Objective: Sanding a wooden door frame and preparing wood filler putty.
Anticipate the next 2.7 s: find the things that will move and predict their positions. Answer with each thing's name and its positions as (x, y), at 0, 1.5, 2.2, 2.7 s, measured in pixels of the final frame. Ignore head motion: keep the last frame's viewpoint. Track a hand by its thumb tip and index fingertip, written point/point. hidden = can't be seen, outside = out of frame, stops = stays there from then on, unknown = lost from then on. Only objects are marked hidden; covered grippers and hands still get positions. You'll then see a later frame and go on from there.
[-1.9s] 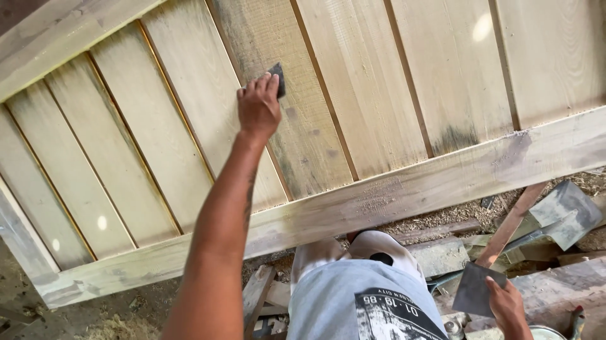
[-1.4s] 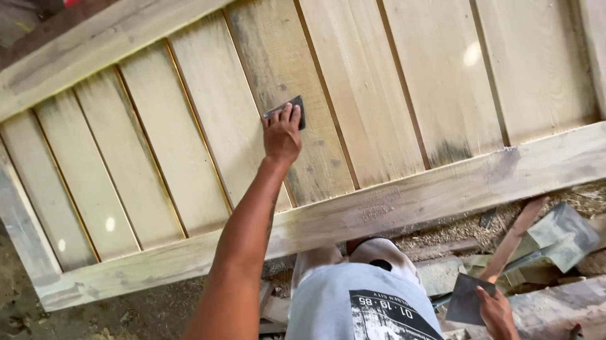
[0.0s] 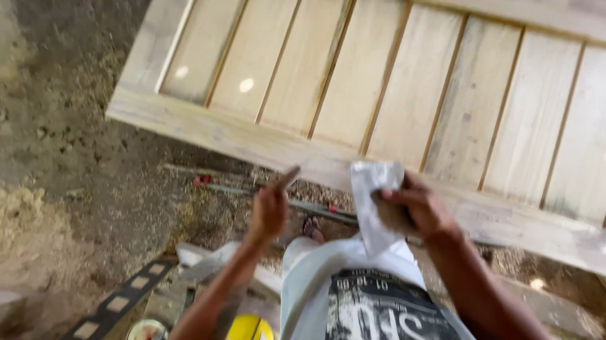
small dark metal scraper: (287, 178) (334, 219) (206, 230) (151, 194)
large gray rectangular metal scraper: (378, 205) (371, 169) (218, 197) (214, 169)
left hand: (281, 190)/(294, 168) (323, 227)/(323, 220) (197, 243)/(186, 228) (155, 212)/(145, 199)
right hand: (387, 188)/(375, 176) (369, 147)/(356, 135) (228, 182)/(221, 191) (213, 158)/(214, 150)

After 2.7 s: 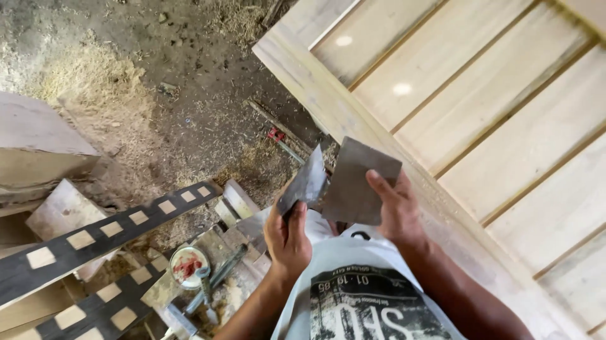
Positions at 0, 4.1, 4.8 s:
small dark metal scraper: (303, 183) hidden outside
large gray rectangular metal scraper: (361, 182) outside outside
right hand: (369, 174)/(369, 162) outside outside/(307, 5)

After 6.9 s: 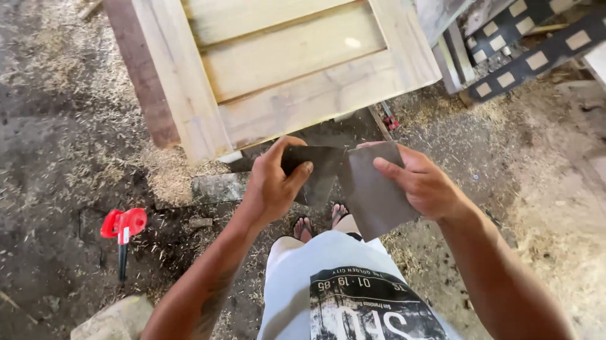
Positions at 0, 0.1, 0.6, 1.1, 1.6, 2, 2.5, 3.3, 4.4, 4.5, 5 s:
small dark metal scraper: (311, 172) (313, 177) (376, 198) (479, 171) outside outside outside outside outside outside outside
large gray rectangular metal scraper: (380, 190) (374, 191) (393, 183) (521, 177) (562, 169) (602, 139) outside outside outside outside outside
left hand: (309, 162)/(302, 150) (310, 168)/(305, 156) (371, 191)/(371, 177) (475, 178)/(482, 159) (596, 195)/outside outside outside outside outside outside outside
right hand: (376, 163)/(359, 151) (376, 164)/(358, 157) (404, 163)/(389, 155) (545, 162)/(524, 160) (584, 161)/(559, 157) outside outside outside outside outside outside

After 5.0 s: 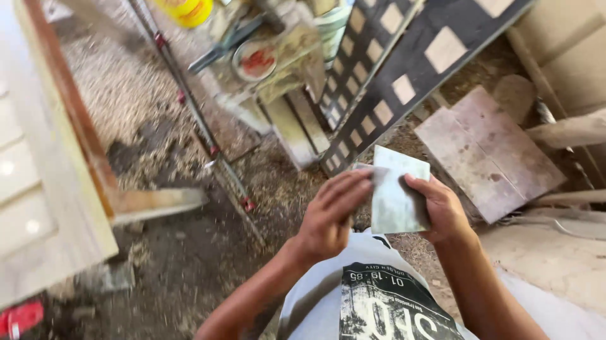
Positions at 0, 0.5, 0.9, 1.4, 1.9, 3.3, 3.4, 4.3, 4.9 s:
small dark metal scraper: (365, 179) (277, 232) (179, 280) (144, 243) (106, 148) outside outside outside outside
large gray rectangular metal scraper: (400, 191) (361, 217) (307, 178) (297, 164) (289, 152) (291, 208) (292, 202) (204, 159) (206, 154)
left hand: (343, 202)/(358, 175) (281, 260)/(279, 240) (172, 287)/(171, 283) (123, 255)/(135, 260) (99, 161)/(105, 164) outside outside outside outside
right hand: (411, 179)/(401, 173) (360, 202)/(349, 188) (299, 168)/(301, 166) (287, 177)/(294, 178) (286, 143)/(289, 145) (296, 203)/(299, 205) (300, 194)/(301, 205) (209, 160)/(213, 163) (211, 154)/(217, 155)

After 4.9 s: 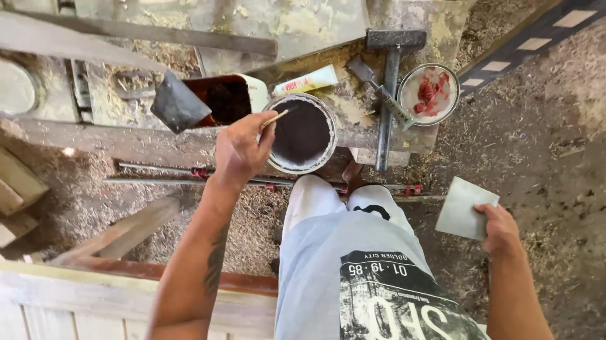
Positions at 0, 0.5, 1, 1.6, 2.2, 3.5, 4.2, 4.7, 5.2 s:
large gray rectangular metal scraper: (467, 209) (420, 234) (413, 232) (389, 192) (337, 149) (324, 172) (318, 181) (326, 180) (365, 174)
wooden stirring stick: (276, 117) (291, 122) (282, 121) (247, 123) (194, 123) (270, 169) (249, 170) (229, 166) (231, 136)
left hand: (271, 124)/(271, 113) (279, 124)/(283, 117) (263, 109)/(266, 111) (189, 111)/(197, 113) (84, 130)/(97, 133) (201, 203)/(207, 190) (165, 206)/(185, 195) (147, 193)/(169, 184) (150, 173)/(173, 163)
right hand: (477, 205)/(475, 200) (433, 233)/(431, 230) (426, 233)/(421, 229) (408, 190)/(400, 181) (361, 139)/(362, 134) (353, 149)/(338, 144) (350, 155)/(335, 148) (356, 156)/(337, 148) (398, 161)/(378, 159)

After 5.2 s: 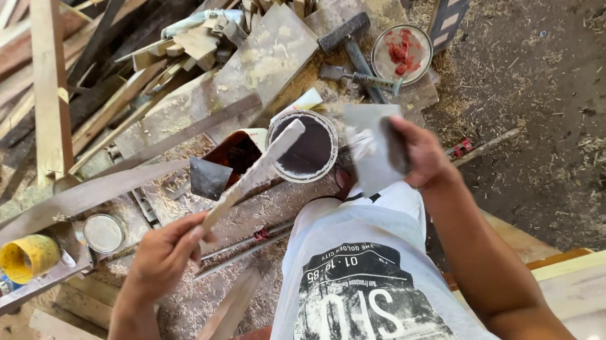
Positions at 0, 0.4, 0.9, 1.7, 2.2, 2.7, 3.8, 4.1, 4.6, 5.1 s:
large gray rectangular metal scraper: (377, 148) (449, 155) (466, 166) (386, 144) (322, 143) (324, 144) (323, 141) (329, 137) (399, 117) (442, 132)
wooden stirring stick: (251, 178) (290, 135) (295, 158) (262, 183) (254, 191) (273, 181) (248, 185) (243, 185) (260, 183) (287, 156)
left hand: (201, 231)/(215, 217) (280, 145)/(278, 149) (284, 156)/(280, 160) (212, 216)/(220, 213) (181, 250)/(189, 240) (228, 249)/(221, 242) (192, 256)/(192, 244) (185, 257)/(190, 243) (211, 223)/(214, 214) (179, 194)/(177, 192)
right hand: (398, 120)/(380, 129) (474, 137)/(455, 139) (493, 150)/(470, 148) (404, 116)/(384, 123) (332, 111)/(323, 119) (337, 110)/(318, 117) (340, 106)/(324, 113) (347, 105)/(328, 113) (422, 92)/(396, 97) (471, 107)/(448, 115)

